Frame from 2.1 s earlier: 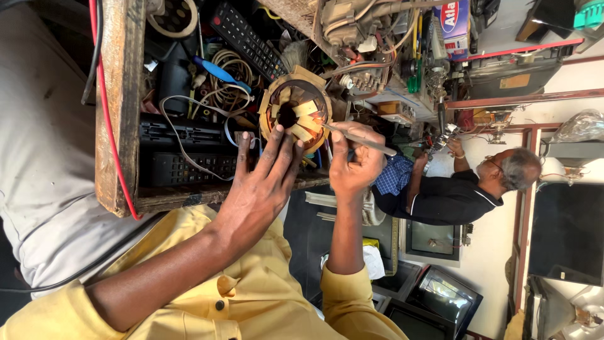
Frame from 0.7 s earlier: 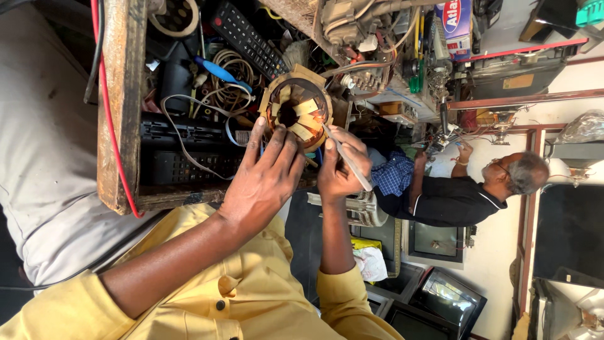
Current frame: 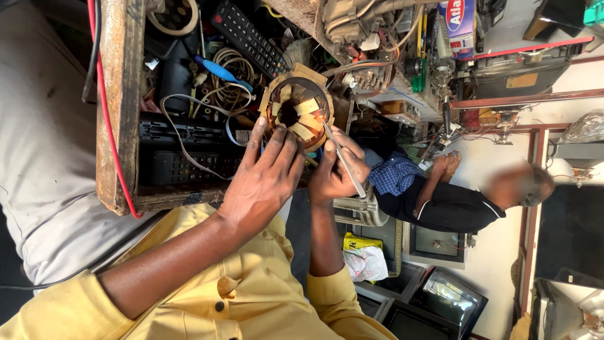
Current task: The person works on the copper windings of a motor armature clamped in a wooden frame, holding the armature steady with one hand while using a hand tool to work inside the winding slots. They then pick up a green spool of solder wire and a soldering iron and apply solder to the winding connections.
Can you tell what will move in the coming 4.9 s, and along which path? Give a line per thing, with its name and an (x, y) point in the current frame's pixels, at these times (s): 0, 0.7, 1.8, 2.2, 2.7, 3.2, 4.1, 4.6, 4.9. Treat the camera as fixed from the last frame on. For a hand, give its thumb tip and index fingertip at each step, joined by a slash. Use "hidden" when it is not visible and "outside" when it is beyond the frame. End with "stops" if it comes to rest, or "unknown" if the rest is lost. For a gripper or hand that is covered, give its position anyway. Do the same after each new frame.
metal tweezers: (344, 161) (350, 157) (345, 155) (330, 162) (342, 155) (349, 153) (353, 149) stops
right hand: (331, 146)/(349, 150) (333, 141)/(351, 143) (328, 137)/(345, 140) (320, 141)/(334, 148) (327, 142)/(344, 146) (333, 139)/(347, 143) (335, 137)/(350, 139) stops

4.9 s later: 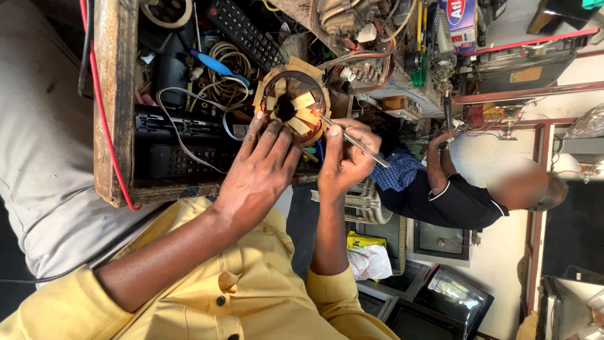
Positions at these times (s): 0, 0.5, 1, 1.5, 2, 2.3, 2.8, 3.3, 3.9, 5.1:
metal tweezers: (354, 141) (357, 139) (357, 139) (358, 131) (358, 128) (357, 128) (363, 136) (360, 135) (364, 129) (368, 105)
right hand: (336, 130)/(350, 132) (335, 128)/(351, 128) (337, 129)/(352, 128) (333, 122)/(347, 120) (333, 122)/(347, 116) (331, 121)/(345, 118) (340, 127)/(356, 125) (338, 127)/(354, 125) (339, 122)/(356, 119) (343, 107)/(366, 80)

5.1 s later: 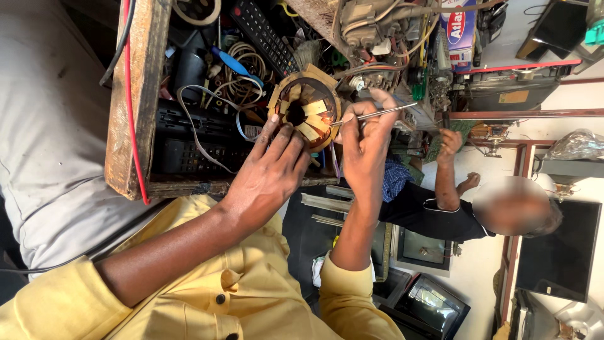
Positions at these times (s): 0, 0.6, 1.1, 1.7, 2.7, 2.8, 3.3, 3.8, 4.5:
metal tweezers: (373, 114) (376, 127) (375, 133) (370, 138) (366, 131) (366, 132) (366, 131) (368, 129) (369, 127)
right hand: (349, 114)/(372, 90) (355, 122)/(379, 105) (349, 130)/(367, 120) (341, 130)/(358, 127) (338, 127)/(354, 124) (339, 127)/(352, 125) (338, 127)/(352, 124) (339, 125)/(352, 120) (340, 123)/(355, 120)

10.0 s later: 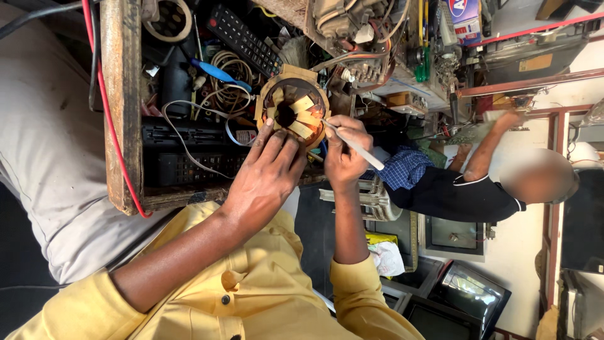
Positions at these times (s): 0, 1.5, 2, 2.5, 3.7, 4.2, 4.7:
metal tweezers: (352, 144) (363, 135) (360, 137) (358, 137) (359, 140) (354, 140) (359, 128)

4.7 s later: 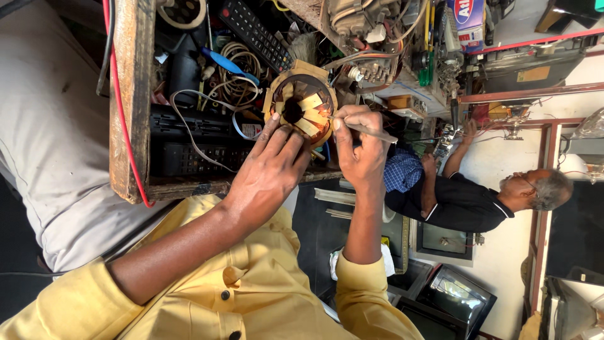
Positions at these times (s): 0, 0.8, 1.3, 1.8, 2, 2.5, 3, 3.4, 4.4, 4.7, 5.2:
metal tweezers: (362, 128) (359, 140) (356, 139) (361, 139) (363, 139) (363, 132) (357, 123) (362, 134) (352, 142) (352, 139) (360, 133)

